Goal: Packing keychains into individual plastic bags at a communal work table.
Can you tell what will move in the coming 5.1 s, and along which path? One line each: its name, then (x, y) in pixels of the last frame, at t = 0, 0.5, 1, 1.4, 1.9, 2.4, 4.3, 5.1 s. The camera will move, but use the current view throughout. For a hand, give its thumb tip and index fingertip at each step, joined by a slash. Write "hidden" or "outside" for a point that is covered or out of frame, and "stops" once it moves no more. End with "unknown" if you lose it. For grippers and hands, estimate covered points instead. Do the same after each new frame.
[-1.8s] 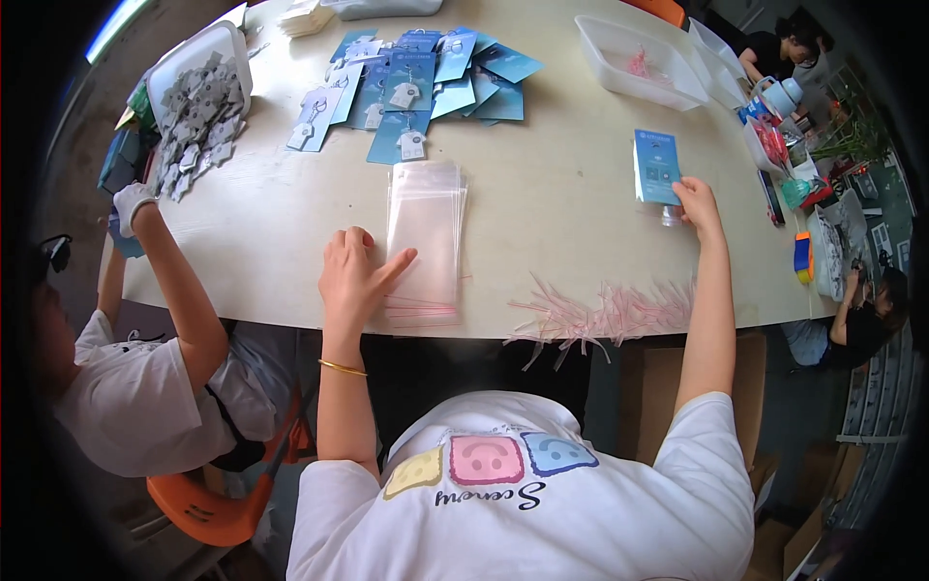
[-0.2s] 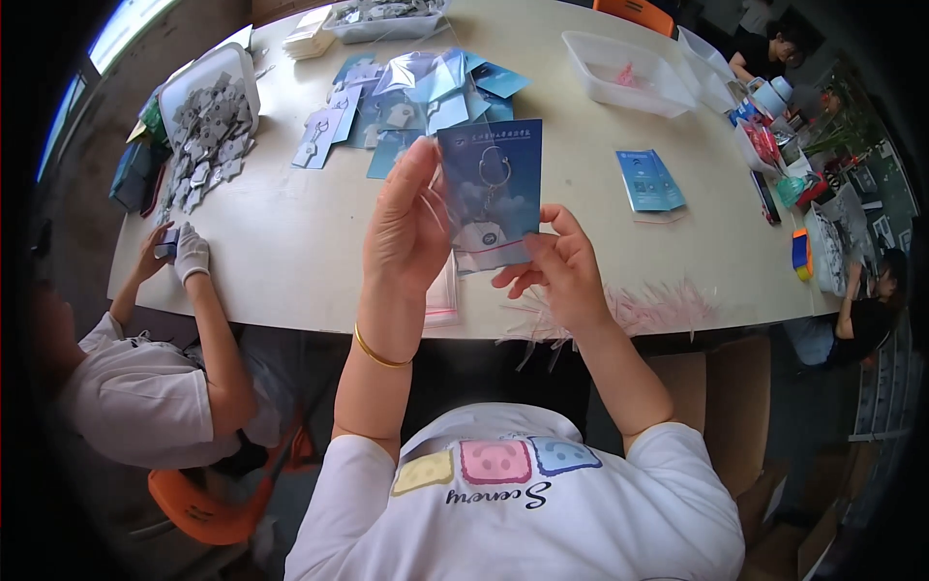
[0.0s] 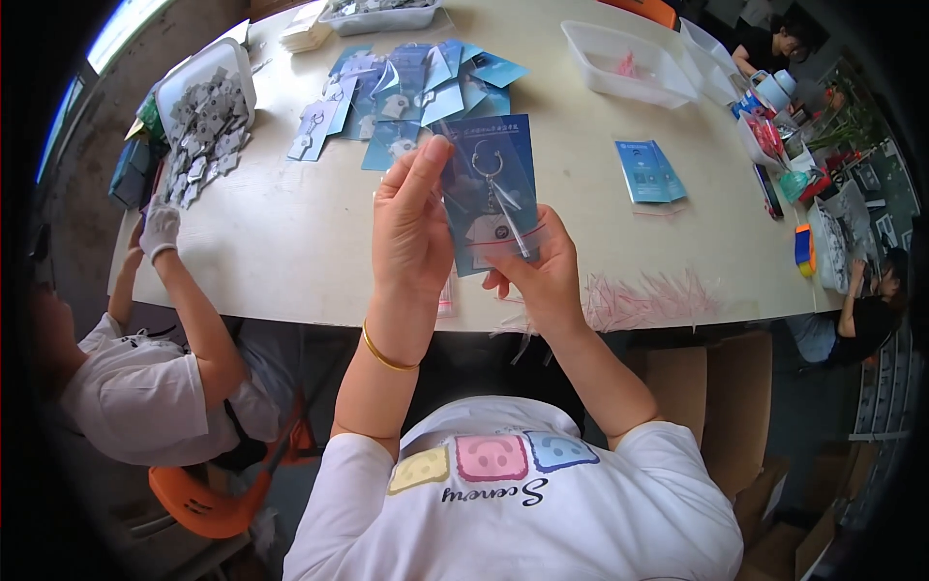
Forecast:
blue card with T-shirt keychain: (489, 192) (502, 237) (461, 191) (451, 167) (612, 167) (617, 173) stops
clear plastic bag: (464, 163) (445, 162) (462, 196) (455, 174) (613, 173) stops
clear plastic bag: hidden hidden hidden hidden hidden (423, 245) (431, 245) (396, 210)
left hand: (434, 148)/(441, 143) (385, 133)/(396, 134) (439, 169)/(447, 175) (459, 199)/(467, 202) (411, 232)/(374, 220) (396, 264)/(387, 256) (427, 216)/(433, 203) (419, 241)/(425, 238)
right hand: (491, 247)/(506, 217) (512, 285)/(519, 267) (494, 251)/(495, 225) (497, 240)/(503, 222) (626, 185)/(623, 178) (398, 107)/(436, 91) (488, 266)/(489, 242) (477, 247)/(472, 222)

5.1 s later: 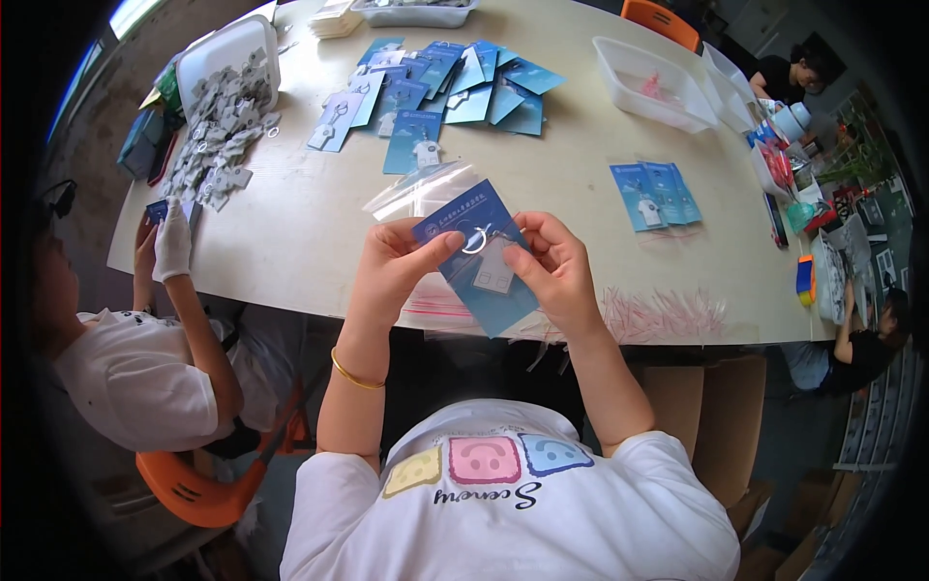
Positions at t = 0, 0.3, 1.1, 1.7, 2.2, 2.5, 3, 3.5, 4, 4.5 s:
blue card with T-shirt keychain: (480, 257) (479, 256) (443, 189) (476, 217) (670, 167) (684, 188) stops
blue card with T-shirt keychain: hidden hidden hidden hidden hidden hidden hidden (525, 126) (553, 144) (468, 188)
clear plastic bag: (431, 206) (455, 198) (446, 194) (476, 223) (669, 170) (685, 191) stops
clear plastic bag: hidden hidden hidden hidden hidden (442, 251) (437, 249) (419, 247) (405, 135) (460, 190)
left hand: (456, 239)/(459, 237) (466, 247)/(466, 236) (475, 242)/(475, 228) (487, 284)/(486, 282) (429, 263)/(402, 249) (415, 260)/(400, 264) (406, 241)/(413, 238) (428, 262)/(430, 256) (440, 194)/(439, 185) (467, 202)/(467, 196)
right hand: (511, 251)/(507, 226) (504, 251)/(504, 226) (496, 257)/(488, 250) (529, 246)/(517, 231) (649, 194)/(666, 175) (545, 95)/(569, 95) (542, 83)/(562, 79) (540, 96)/(547, 98) (559, 121)/(562, 113) (588, 197)/(610, 180)

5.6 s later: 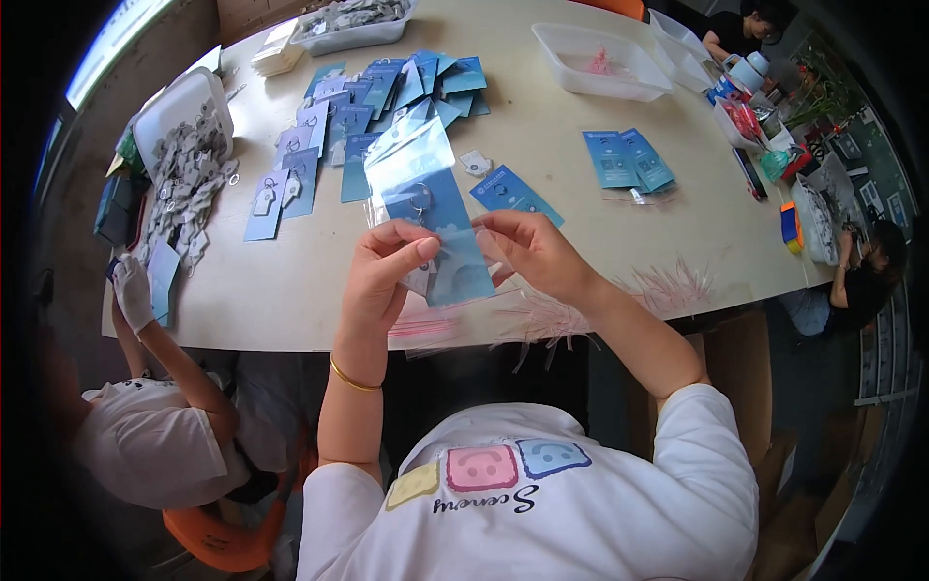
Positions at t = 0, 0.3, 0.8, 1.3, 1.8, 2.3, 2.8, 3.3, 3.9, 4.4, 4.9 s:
blue card with T-shirt keychain: (438, 237) (431, 238) (480, 258) (427, 264) (407, 245) (366, 214) (366, 201) (607, 158) stops
blue card with T-shirt keychain: (517, 198) (517, 198) (517, 198) (517, 198) (517, 198) (517, 198) (517, 198) (517, 198) (532, 160) (585, 176) (459, 230)
clear plastic bag: (421, 196) (411, 208) (298, 198) (376, 216) (407, 252) (369, 218) (370, 207) (609, 160) stops
clear plastic bag: hidden hidden hidden hidden hidden hidden hidden (415, 265) (396, 264) (409, 261) (405, 288)
left hand: (425, 243)/(422, 240) (424, 257)/(422, 246) (299, 209)/(302, 212) (328, 200)/(328, 201) (376, 214)/(368, 210) (383, 240)/(374, 221) (405, 245)/(404, 233) (402, 277)/(364, 268) (355, 251)/(354, 233) (371, 249)/(378, 258) (362, 232)/(404, 221)
right hand: (483, 226)/(469, 224) (460, 257)/(447, 245) (497, 276)/(484, 266) (450, 276)/(440, 267) (446, 272)/(435, 247) (424, 298)/(417, 278) (470, 245)/(455, 226) (575, 199)/(593, 163) (555, 191)/(554, 171) (589, 182)/(549, 190) (485, 237)/(433, 264)

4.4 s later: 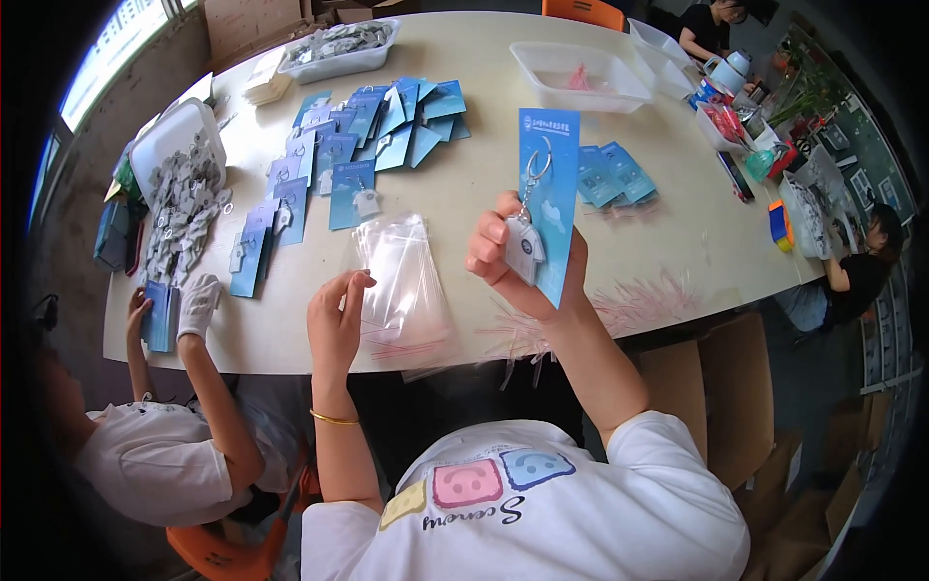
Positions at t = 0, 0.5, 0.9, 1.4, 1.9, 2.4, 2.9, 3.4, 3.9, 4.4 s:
blue card with T-shirt keychain: (547, 203) (441, 257) (402, 251) (383, 249) (457, 279) (395, 298) (382, 266) (415, 274) (564, 176) (569, 189)
clear plastic bag: (395, 288) (391, 314) (380, 283) (397, 260) (327, 251) (350, 262) (385, 272) (417, 280) (565, 178) (570, 192)
clear plastic bag: hidden hidden hidden hidden hidden hidden hidden hidden (402, 293) (382, 293)
left hand: (359, 276)/(367, 285) (348, 263)/(387, 251) (349, 251)/(385, 241) (352, 252)/(394, 252) (296, 243)/(301, 231) (292, 237)/(300, 222) (359, 254)/(366, 247) (405, 282)/(411, 286) (381, 308)/(367, 310) (357, 318)/(359, 317)
right hand: (556, 206)/(518, 217) (464, 263)/(415, 290) (422, 312)/(428, 262) (426, 289)/(420, 276) (482, 316)/(487, 303) (425, 334)/(424, 317) (430, 315)/(429, 289) (458, 288)/(448, 264) (531, 198)/(541, 180) (352, 185)/(387, 162)

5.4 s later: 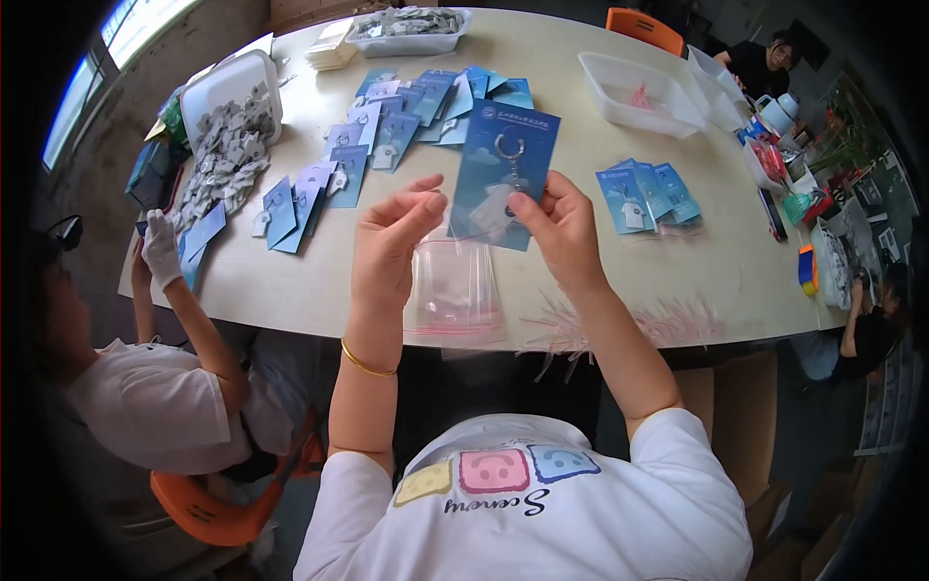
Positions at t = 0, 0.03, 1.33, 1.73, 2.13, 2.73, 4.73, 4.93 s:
blue card with T-shirt keychain: (502, 174) (520, 175) (435, 198) (439, 222) (460, 194) (437, 214) (606, 192) (606, 192)
blue card with T-shirt keychain: hidden hidden hidden hidden hidden hidden (536, 218) (502, 264)
clear plastic bag: (450, 247) (448, 244) (412, 148) (424, 229) (440, 207) (432, 223) (607, 195) (607, 195)
left hand: (436, 200)/(437, 195) (427, 196)/(426, 194) (431, 216)/(434, 208) (396, 191)/(399, 187) (456, 235)/(454, 226) (465, 251)/(466, 245) (399, 147)/(417, 149) (388, 130)/(410, 129)
right hand: (513, 199)/(510, 181) (518, 208)/(515, 190) (481, 257)/(475, 255) (482, 272)/(474, 270) (489, 267)/(480, 265) (526, 238)/(504, 225) (565, 263)/(553, 254) (524, 307)/(513, 297)

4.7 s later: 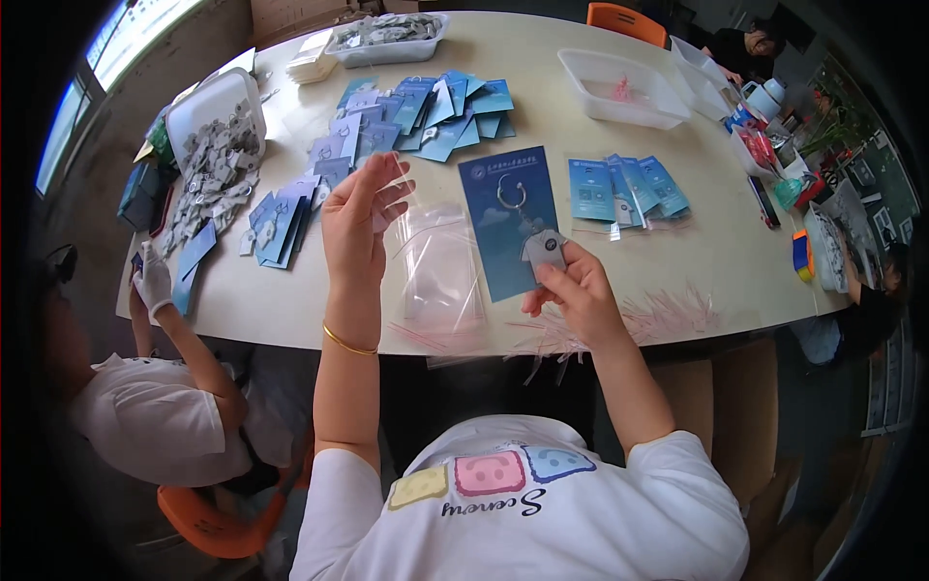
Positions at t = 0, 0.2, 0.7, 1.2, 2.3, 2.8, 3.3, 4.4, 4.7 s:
blue card with T-shirt keychain: (514, 222) (483, 270) (459, 288) (527, 298) (433, 241) (404, 214) (596, 171) (602, 182) (602, 182)
blue card with T-shirt keychain: hidden hidden hidden hidden hidden hidden hidden (440, 157) (459, 166)
bunch of blue keychain cards: (283, 225) (283, 225) (283, 225) (283, 225) (283, 225) (283, 225) (284, 214) (399, 194) (419, 225)
clear plastic bag: (399, 182) (401, 183) (399, 181) (399, 177) (432, 244) (411, 220) (596, 178) (603, 186) (603, 186)
left hand: (372, 160)/(391, 161) (360, 145)/(382, 142) (353, 149)/(376, 140) (358, 144)/(377, 131) (333, 205)/(412, 157) (422, 227)/(425, 212) (296, 193)/(265, 182) (412, 163)/(376, 142) (445, 168)/(442, 157)
right hand: (546, 266)/(533, 258) (508, 313)/(497, 303) (497, 312)/(481, 306) (541, 335)/(527, 351) (478, 282)/(467, 266) (479, 268)/(481, 241) (613, 180)/(616, 169) (436, 137)/(436, 135) (460, 184)/(468, 160)

